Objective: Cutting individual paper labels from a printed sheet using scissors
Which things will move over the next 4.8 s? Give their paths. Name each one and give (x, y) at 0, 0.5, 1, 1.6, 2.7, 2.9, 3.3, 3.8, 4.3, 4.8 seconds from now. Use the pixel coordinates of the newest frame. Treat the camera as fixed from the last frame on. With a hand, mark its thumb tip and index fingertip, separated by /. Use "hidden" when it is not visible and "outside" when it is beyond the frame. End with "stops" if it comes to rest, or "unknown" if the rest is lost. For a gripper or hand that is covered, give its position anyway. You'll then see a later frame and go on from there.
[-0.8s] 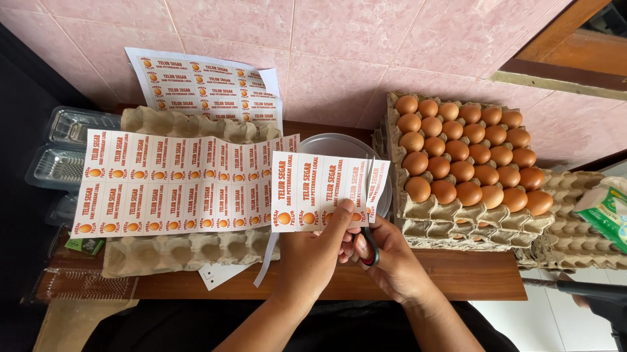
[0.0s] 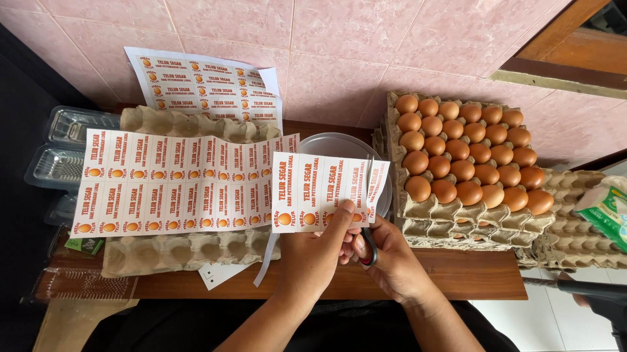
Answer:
black-handled scissors: (366, 221) (367, 221) (367, 221) (364, 224) (359, 179) (366, 172) (377, 168) (344, 195) (334, 218) (334, 218)
short strip of printed labels: (323, 193) (324, 192) (324, 192) (326, 192) (297, 182) (300, 179) (289, 165) (274, 148) (272, 141) (280, 143)
left hand: (348, 205)/(354, 212) (347, 203)/(352, 214) (348, 204)/(353, 214) (349, 204)/(352, 213) (324, 195)/(318, 188) (325, 196)/(318, 180) (310, 190)/(300, 169) (298, 172)/(287, 150) (300, 166)/(296, 155) (309, 169)/(300, 151)
right hand: (354, 242)/(347, 232) (355, 243)/(346, 230) (355, 244)/(346, 231) (353, 242)/(345, 228) (339, 210)/(343, 190) (347, 202)/(350, 183) (357, 197)/(369, 174) (333, 224)/(347, 211) (322, 246)/(336, 232) (325, 245)/(336, 227)

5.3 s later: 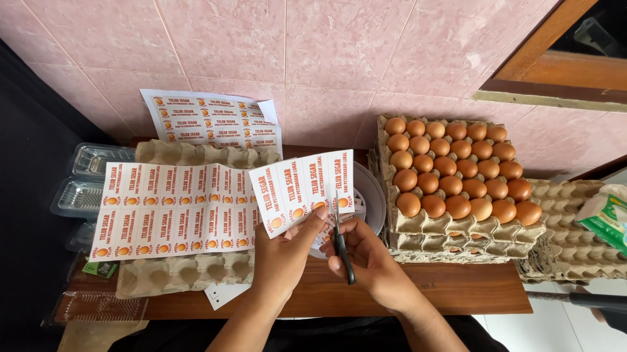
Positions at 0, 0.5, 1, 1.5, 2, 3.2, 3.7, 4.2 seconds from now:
left hand: (324, 212)/(317, 194) (323, 212)/(313, 192) (323, 216)/(317, 200) (323, 216)/(319, 203) (324, 215)/(322, 220) (321, 218)/(322, 220) (322, 216)/(323, 220) (322, 217)/(320, 214)

